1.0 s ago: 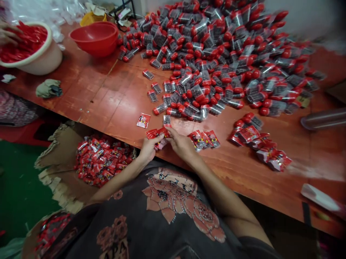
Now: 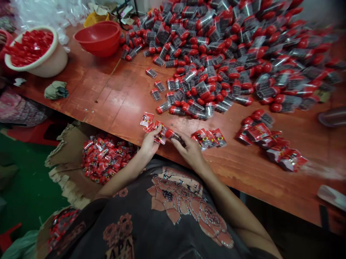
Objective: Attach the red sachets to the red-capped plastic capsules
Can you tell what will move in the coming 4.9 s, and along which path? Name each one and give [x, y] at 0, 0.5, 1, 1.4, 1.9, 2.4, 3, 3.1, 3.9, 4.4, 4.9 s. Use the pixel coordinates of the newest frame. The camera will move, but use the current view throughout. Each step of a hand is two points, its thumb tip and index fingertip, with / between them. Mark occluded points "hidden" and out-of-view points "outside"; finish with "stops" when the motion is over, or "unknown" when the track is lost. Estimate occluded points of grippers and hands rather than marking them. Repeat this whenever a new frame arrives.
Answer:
bunch of red sachets: [157, 132] [159, 131] [164, 133] [165, 135] [167, 136] [167, 133] [172, 132] [174, 134] [168, 139] stops
red-capped plastic capsule: [174, 136] [179, 137] [184, 138] [185, 139] [184, 137] [186, 141] [188, 143] [189, 144] [191, 140] [192, 145] [189, 145]
left hand: [162, 125]/[159, 123] [171, 130]/[167, 129] [179, 138]/[174, 133] [180, 138]/[174, 134] [182, 139]/[177, 136] [183, 139]/[178, 129] [188, 139]/[181, 124] [190, 142]/[185, 129] [175, 131]/[173, 142] [181, 133]/[176, 142] [178, 133]/[181, 139]
right hand: [174, 141]/[171, 132] [178, 140]/[175, 130] [183, 141]/[181, 134] [185, 143]/[184, 133] [184, 144]/[184, 131] [182, 146]/[182, 133] [182, 146]/[189, 132] [183, 147]/[188, 132] [187, 147]/[189, 136] [184, 149]/[186, 139] [183, 151]/[186, 137]

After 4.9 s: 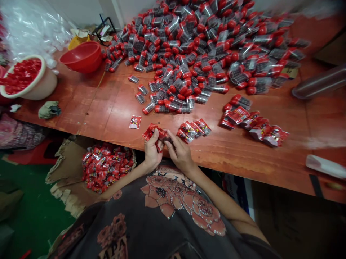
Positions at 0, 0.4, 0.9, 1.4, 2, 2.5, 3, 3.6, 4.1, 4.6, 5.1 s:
bunch of red sachets: [150, 134] [149, 134] [156, 134] [155, 133] [154, 133] [154, 136] [157, 135] [157, 131] [158, 134] [157, 132] [150, 130]
red-capped plastic capsule: [165, 137] [163, 138] [167, 137] [167, 134] [167, 130] [166, 131] [168, 128] [170, 132] [169, 131] [168, 132] [170, 129]
left hand: [157, 128]/[163, 134] [155, 127]/[164, 134] [173, 138]/[168, 136] [170, 136]/[167, 130] [163, 129]/[161, 138] [166, 133]/[161, 141] [170, 133]/[164, 143] [172, 132]/[167, 132] [173, 134]/[168, 135] [171, 132]/[166, 135] [163, 128]/[164, 127]
right hand: [167, 145]/[165, 131] [166, 146]/[162, 135] [171, 144]/[172, 137] [170, 143]/[171, 136] [172, 142]/[171, 136] [169, 138]/[173, 129] [171, 138]/[176, 133] [170, 140]/[174, 133] [171, 139]/[175, 132] [169, 140]/[173, 133] [174, 136]/[171, 129]

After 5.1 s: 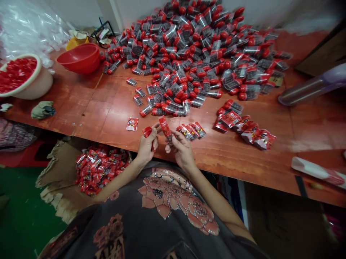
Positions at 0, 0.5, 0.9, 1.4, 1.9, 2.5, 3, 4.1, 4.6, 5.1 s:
bunch of red sachets: [148, 132] [153, 136] [151, 135] [155, 141] [151, 136] [155, 130] [158, 129] [150, 128] [146, 124] [146, 126]
red-capped plastic capsule: [167, 131] [167, 139] [163, 138] [163, 143] [162, 137] [165, 129] [171, 130] [188, 128] hidden hidden
red-capped plastic capsule: hidden hidden hidden hidden hidden hidden hidden hidden [168, 108] [161, 118]
left hand: [160, 130]/[162, 130] [165, 136]/[159, 141] [163, 136]/[158, 139] [166, 142]/[160, 147] [162, 134]/[158, 140] [169, 131]/[163, 135] [169, 129]/[163, 136] [155, 122]/[154, 122] [152, 122]/[149, 122] [149, 119]/[147, 117]
right hand: [171, 138]/[168, 132] [168, 139]/[165, 144] [171, 142]/[166, 140] [170, 148]/[167, 150] [170, 149]/[166, 141] [169, 138]/[168, 135] [174, 135]/[173, 131] [160, 126]/[159, 123] [165, 116]/[163, 112] [164, 118]/[161, 115]

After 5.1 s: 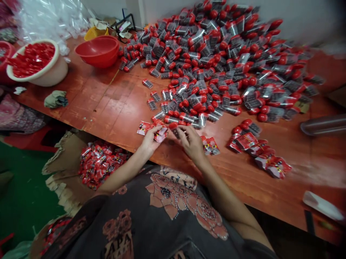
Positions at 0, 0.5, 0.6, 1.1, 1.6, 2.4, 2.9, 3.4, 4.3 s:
bunch of red sachets: [158, 133] [163, 133] [163, 134] [162, 135] [161, 133] [163, 130] [162, 130] [169, 143] [158, 131]
red-capped plastic capsule: [176, 129] [180, 134] [180, 134] [182, 134] [179, 138] [177, 134] [176, 134] [179, 143] [182, 150]
left hand: [162, 126]/[161, 125] [166, 128]/[167, 124] [166, 128]/[166, 124] [167, 127]/[166, 126] [170, 127]/[167, 124] [178, 137]/[171, 129] [178, 135]/[172, 129] [181, 145]/[178, 141] [163, 128]/[160, 126]
right hand: [180, 130]/[176, 125] [184, 135]/[179, 130] [184, 135]/[180, 130] [185, 137]/[181, 130] [184, 139]/[179, 133] [182, 140]/[182, 129] [178, 143]/[179, 130] [181, 147]/[181, 144] [176, 124]/[173, 122]

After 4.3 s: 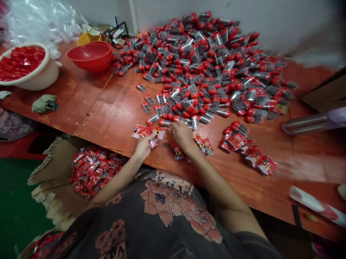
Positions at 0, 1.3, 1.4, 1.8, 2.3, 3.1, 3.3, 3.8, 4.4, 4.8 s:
bunch of red sachets: [152, 135] [154, 135] [154, 136] [153, 136] [155, 137] [156, 136] [155, 138] [156, 138] [162, 145] [167, 146]
red-capped plastic capsule: [166, 124] [175, 138] [175, 138] [174, 140] [174, 145] [170, 144] [171, 142] [171, 144] [177, 143] [178, 146]
left hand: [158, 131]/[154, 129] [159, 127]/[157, 128] [159, 128]/[157, 129] [161, 129]/[158, 131] [165, 132]/[160, 131] [172, 143]/[166, 134] [170, 141]/[164, 135] [170, 143]/[164, 138] [179, 148]/[173, 144] [183, 151]/[177, 146]
right hand: [171, 127]/[168, 125] [176, 144]/[176, 133] [177, 145]/[176, 133] [175, 147]/[174, 134] [179, 147]/[174, 139] [173, 151]/[170, 140] [175, 150]/[174, 139] [175, 152]/[173, 142] [180, 152]/[180, 142] [181, 154]/[181, 143]

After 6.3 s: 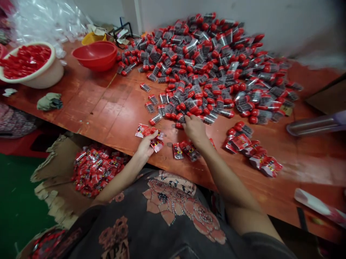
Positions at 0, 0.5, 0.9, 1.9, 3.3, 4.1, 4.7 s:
bunch of red sachets: [154, 139] [155, 137] [155, 135] [160, 138] [166, 147] [146, 137] [146, 138]
red-capped plastic capsule: [184, 119] [174, 140] [173, 142] [175, 146] [190, 147] hidden hidden
red-capped plastic capsule: [156, 119] [156, 119] [156, 119] [156, 119] [156, 119] [155, 119] [169, 131]
left hand: [160, 130]/[156, 131] [161, 128]/[158, 129] [164, 131]/[159, 130] [174, 140]/[168, 137] [173, 144]/[171, 138] [152, 132]/[148, 131] [149, 131]/[147, 131]
right hand: [183, 123]/[183, 118] [175, 146]/[174, 133] [177, 148]/[174, 136] [176, 151]/[179, 141] [192, 151]/[197, 147] [160, 126]/[155, 123] [170, 133]/[166, 126]

